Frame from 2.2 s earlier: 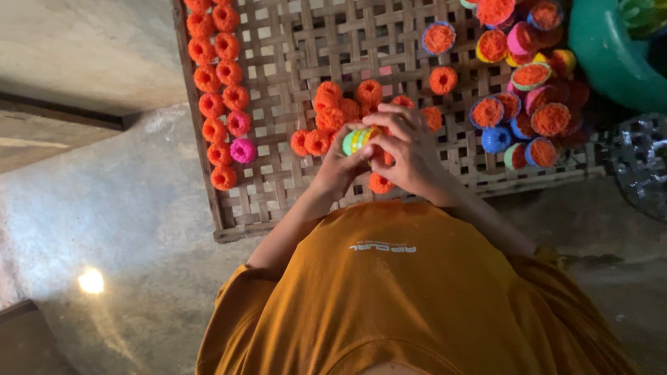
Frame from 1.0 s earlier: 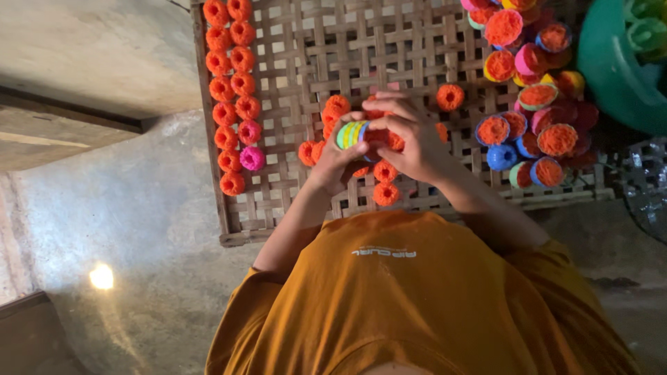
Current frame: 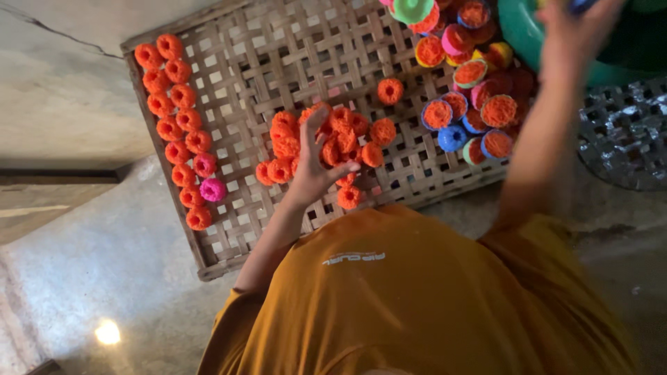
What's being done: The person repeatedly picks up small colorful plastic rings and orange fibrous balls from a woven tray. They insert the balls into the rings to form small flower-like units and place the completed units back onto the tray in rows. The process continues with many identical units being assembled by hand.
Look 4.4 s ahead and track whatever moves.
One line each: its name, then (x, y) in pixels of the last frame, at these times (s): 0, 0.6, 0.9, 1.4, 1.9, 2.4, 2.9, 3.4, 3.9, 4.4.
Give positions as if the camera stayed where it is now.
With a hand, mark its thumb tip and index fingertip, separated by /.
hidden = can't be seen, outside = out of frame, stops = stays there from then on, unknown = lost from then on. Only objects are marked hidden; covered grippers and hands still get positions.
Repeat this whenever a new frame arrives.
green plastic mold: (413, 7) (299, 48) stops
pink plastic mold: (456, 41) (423, 66) (407, 77) (319, 158) (289, 150) (285, 148) (269, 149) (274, 151) (287, 154) (330, 145)
yellow plastic mold: (429, 52) (429, 52) (429, 52) (429, 52) (364, 76) (288, 152) (273, 145) (275, 158) (290, 152) (338, 142)
pink plastic mold: (424, 19) (424, 19) (424, 19) (424, 19) (424, 19) (424, 19) (386, 42) (311, 132) (320, 137) (350, 138)
left hand: (360, 165)/(324, 109) (341, 160)/(326, 131) (338, 150)/(336, 131) (333, 140)/(348, 129) (320, 143)/(304, 121) (313, 134)/(321, 122) (309, 139)/(296, 125) (291, 133)/(311, 113) (322, 140)/(316, 124) (362, 155)/(325, 110)
right hand: (551, 2)/outside (420, 70)/(446, 18) (405, 86)/(404, 70) (343, 157)/(342, 142) (366, 77)/(381, 61) (324, 154)/(321, 136) (377, 67)/(387, 61) (323, 154)/(312, 118) (337, 136)/(338, 127) (341, 151)/(328, 121)

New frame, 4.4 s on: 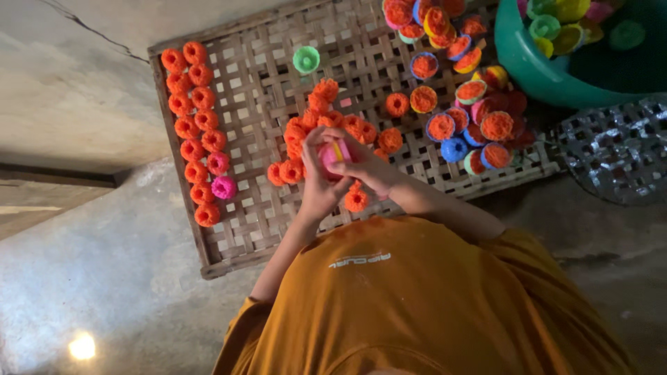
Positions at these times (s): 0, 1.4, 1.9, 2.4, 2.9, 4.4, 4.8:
green plastic mold: (305, 59) (305, 59) (305, 59) (305, 59) (305, 59) (312, 151) (322, 144)
yellow plastic mold: (423, 100) (363, 150) (359, 151) (352, 115) (338, 148) hidden hidden
blue plastic mold: (423, 67) (423, 67) (423, 67) (401, 85) (349, 139) hidden hidden
blue plastic mold: hidden (432, 15) (432, 15) (432, 15) (432, 15) (414, 9) (414, 59)
pink plastic mold: hidden (402, 16) (402, 16) (402, 16) (402, 16) (402, 16) (369, 48)
left hand: (356, 169)/(321, 126) (348, 149)/(360, 138) (366, 161)/(369, 149) (364, 137)/(362, 111) (335, 139)/(344, 126) (293, 147)/(308, 135) (306, 140)/(319, 129)
right hand: (335, 165)/(324, 137) (367, 158)/(371, 149) (399, 98)/(416, 65) (385, 99)/(401, 61) (360, 150)/(361, 114) (393, 30)/outside (404, 81)/(404, 54)

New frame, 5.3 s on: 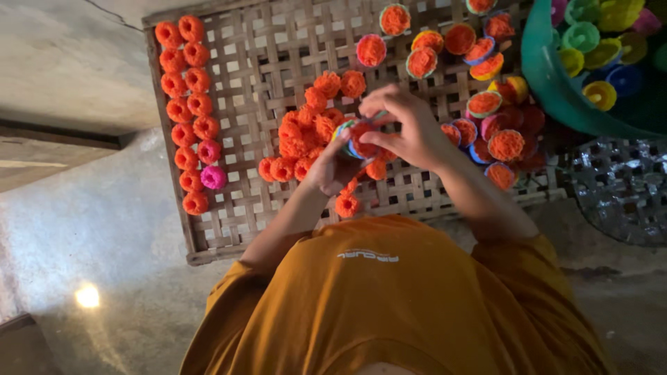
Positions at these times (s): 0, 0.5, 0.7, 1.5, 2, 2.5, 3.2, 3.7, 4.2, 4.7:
green plastic mold: (345, 135) (328, 137) (311, 130) (321, 135) (329, 139) (330, 132) (351, 143) (334, 131) (342, 131) (354, 120)
yellow plastic mold: (339, 134) (318, 137) (302, 130) (315, 137) (324, 141) (317, 133) (343, 144) (325, 134) (329, 133) (340, 124)
blue plastic mold: hidden hidden hidden hidden hidden (324, 133) (347, 143) (330, 132) (337, 133) (355, 121)
blue plastic mold: (361, 140) (341, 136) (322, 128) (333, 139) (335, 138) (336, 132) (355, 144) (339, 129) (347, 131) (360, 120)
pale green plastic mold: (383, 84) (374, 102) (371, 109) (348, 137) (346, 137) (342, 130) (359, 145) (344, 128) (352, 131) (363, 120)
yellow plastic mold: (423, 102) (424, 133) (425, 150) (425, 150) (425, 150) (421, 144) (368, 144) (354, 129) (360, 129) (368, 117)
left hand: (344, 128)/(363, 123) (328, 135)/(336, 123) (304, 125)/(318, 113) (323, 131)/(345, 124) (339, 140)/(352, 123) (351, 142)/(320, 111) (354, 145)/(362, 129) (349, 135)/(335, 122) (359, 142)/(340, 119) (354, 138)/(352, 111)
right hand: (362, 143)/(363, 113) (394, 118)/(389, 106) (406, 96)/(412, 95) (347, 171)/(340, 111) (358, 147)/(363, 138) (413, 150)/(411, 118) (378, 162)/(380, 137) (398, 123)/(397, 115) (372, 139)/(378, 133) (391, 127)/(390, 111)

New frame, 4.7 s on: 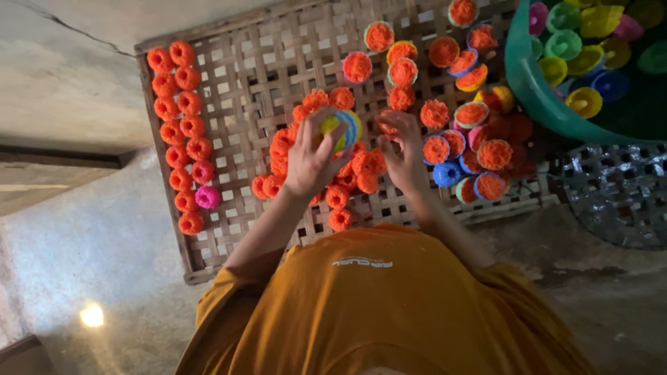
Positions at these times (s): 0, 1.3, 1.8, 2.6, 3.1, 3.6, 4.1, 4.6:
blue plastic mold: (351, 128) (513, 82) hidden hidden hidden hidden hidden hidden
yellow plastic mold: (359, 125) (476, 66) outside hidden hidden hidden hidden hidden
yellow plastic mold: (402, 53) (402, 53) (402, 53) (317, 146) (324, 169) (319, 168) (328, 158) (319, 151)
pale green plastic mold: (402, 72) (402, 72) (402, 72) (349, 131) (343, 147) (337, 143) (353, 139) hidden
left hand: (347, 146)/(344, 120) (402, 190)/(370, 100) (361, 174)/(345, 132) (306, 128)/(333, 124) (332, 153)/(348, 130) (333, 150)/(339, 133) (323, 129)/(353, 123) (333, 132)/(349, 129)
right hand: (383, 133)/(381, 117) (507, 86)/(551, 66) (412, 71)/(438, 40) (347, 155)/(350, 102) (348, 169)/(350, 135) (363, 143)/(364, 131) (350, 154)/(349, 113) (341, 165)/(345, 159)

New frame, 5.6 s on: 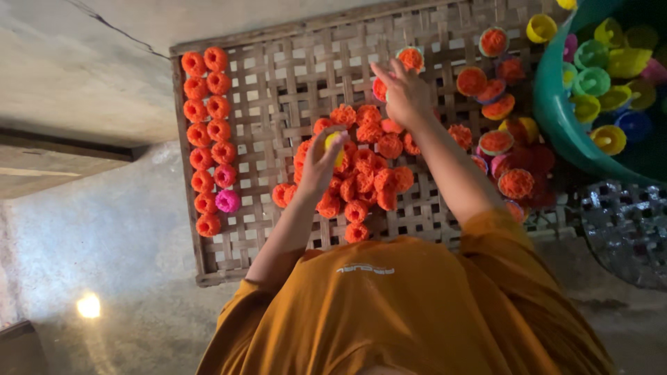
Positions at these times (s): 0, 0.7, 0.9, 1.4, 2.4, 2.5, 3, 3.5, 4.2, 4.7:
yellow plastic mold: (336, 149) (349, 153) (345, 160) (337, 142) (323, 142) (341, 152) (614, 64) hidden hidden hidden
pale green plastic mold: hidden (384, 153) (394, 145) (413, 73) (402, 153) (405, 162) (624, 95) hidden hidden hidden
pink plastic mold: (380, 90) (365, 154) (361, 159) (351, 144) (342, 151) (365, 164) (618, 83) hidden hidden hidden
pale green plastic mold: (410, 60) (410, 60) (410, 60) (404, 66) (351, 152) (377, 165) (622, 91) hidden hidden hidden
orange fibrous ring: (283, 195) (283, 195) (283, 195) (283, 195) (283, 195) (283, 195) (283, 195) (300, 180) (236, 231) (217, 225)
orange fibrous ring: hidden hidden hidden hidden hidden hidden hidden (331, 185) (264, 203) (252, 184)
left hand: (340, 135)/(346, 126) (346, 142)/(364, 134) (342, 146)/(356, 138) (342, 137)/(342, 126) (349, 150)/(329, 125) (370, 163)/(352, 129) (389, 198)/(392, 154) (313, 167)/(303, 158) (271, 217)/(266, 207) (273, 206)/(268, 199)
right hand: (394, 98)/(377, 67) (366, 163)/(366, 153) (368, 152)/(373, 141) (393, 81)/(410, 45) (388, 153)/(393, 133) (389, 163)/(390, 138) (596, 91)/(617, 83) (359, 164)/(356, 152) (299, 188)/(305, 177) (349, 150)/(357, 144)

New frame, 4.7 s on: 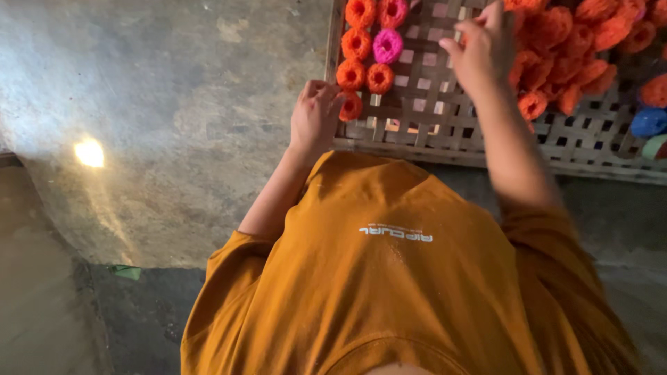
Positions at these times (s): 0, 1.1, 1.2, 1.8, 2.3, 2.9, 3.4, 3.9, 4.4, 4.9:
orange fibrous ring: hidden hidden (498, 6) (363, 83) (355, 86) (355, 86) (355, 86) hidden hidden hidden
orange fibrous ring: hidden hidden hidden (475, 44) (461, 40) (354, 110) (342, 118) (342, 118) hidden hidden
orange fibrous ring: hidden hidden hidden hidden hidden hidden (470, 1) outside outside outside
orange fibrous ring: hidden hidden hidden hidden hidden hidden hidden hidden (449, 7) (431, 16)
left hand: (344, 98)/(339, 88) (343, 98)/(336, 88) (348, 97)/(337, 85) (331, 83)/(325, 76) (356, 85)/(345, 72) (352, 81)/(346, 71) (357, 65)/(354, 48) (349, 60)/(347, 40) (391, 59)/(392, 43) (437, 21)/outside
right hand: (446, 41)/(462, 34) (489, 3)/outside (501, 2)/outside (367, 95)/(373, 83) (466, 41)/(464, 30) (357, 115)/(369, 109) outside outside outside outside

